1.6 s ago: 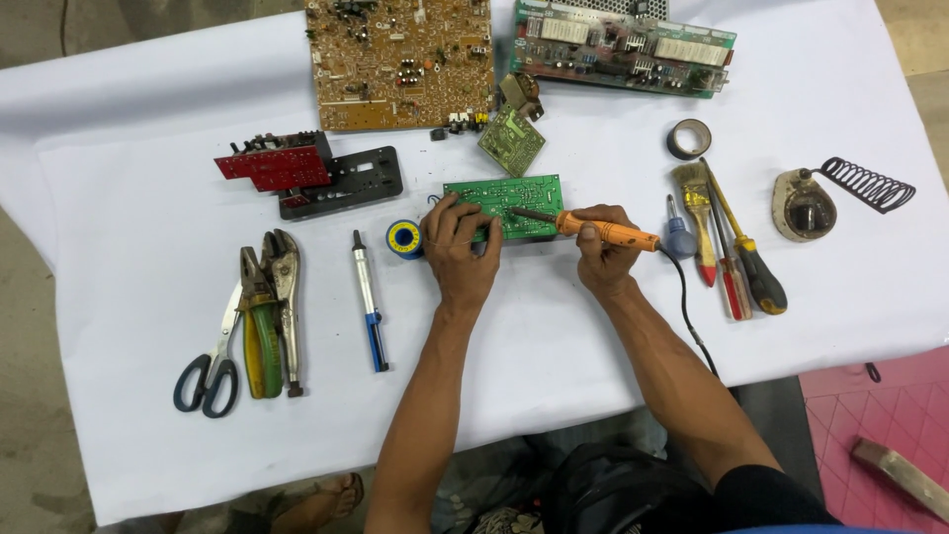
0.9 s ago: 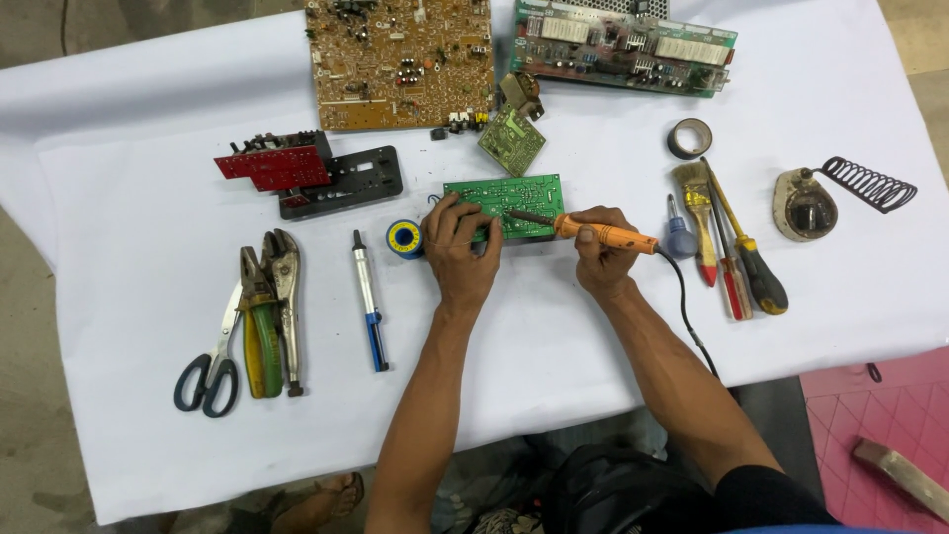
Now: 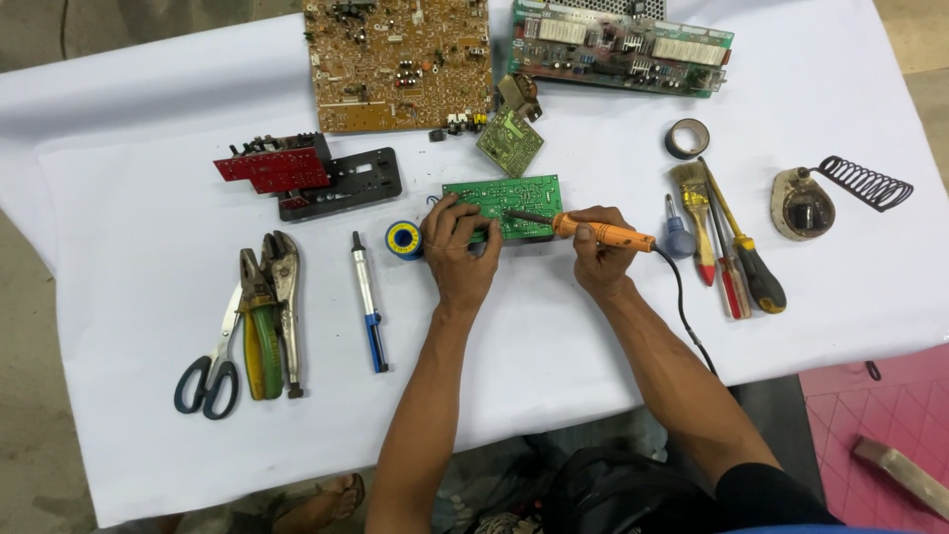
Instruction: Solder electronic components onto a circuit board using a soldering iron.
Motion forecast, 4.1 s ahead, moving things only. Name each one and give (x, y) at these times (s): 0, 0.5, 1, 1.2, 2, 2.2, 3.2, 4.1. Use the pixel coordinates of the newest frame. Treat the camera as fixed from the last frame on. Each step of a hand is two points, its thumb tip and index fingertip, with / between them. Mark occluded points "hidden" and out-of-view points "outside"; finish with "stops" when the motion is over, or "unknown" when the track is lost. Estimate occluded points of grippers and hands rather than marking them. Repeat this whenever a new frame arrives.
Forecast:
orange soldering iron: (581, 228) (578, 228) (577, 230) (580, 230) (576, 231) (579, 231) (575, 227) (525, 206)
right hand: (581, 225)/(570, 215) (577, 223)/(567, 216) (577, 228)/(568, 219) (581, 226)/(570, 217) (578, 226)/(568, 219) (580, 228)/(569, 218) (571, 221)/(561, 214) (508, 219)/(505, 209)

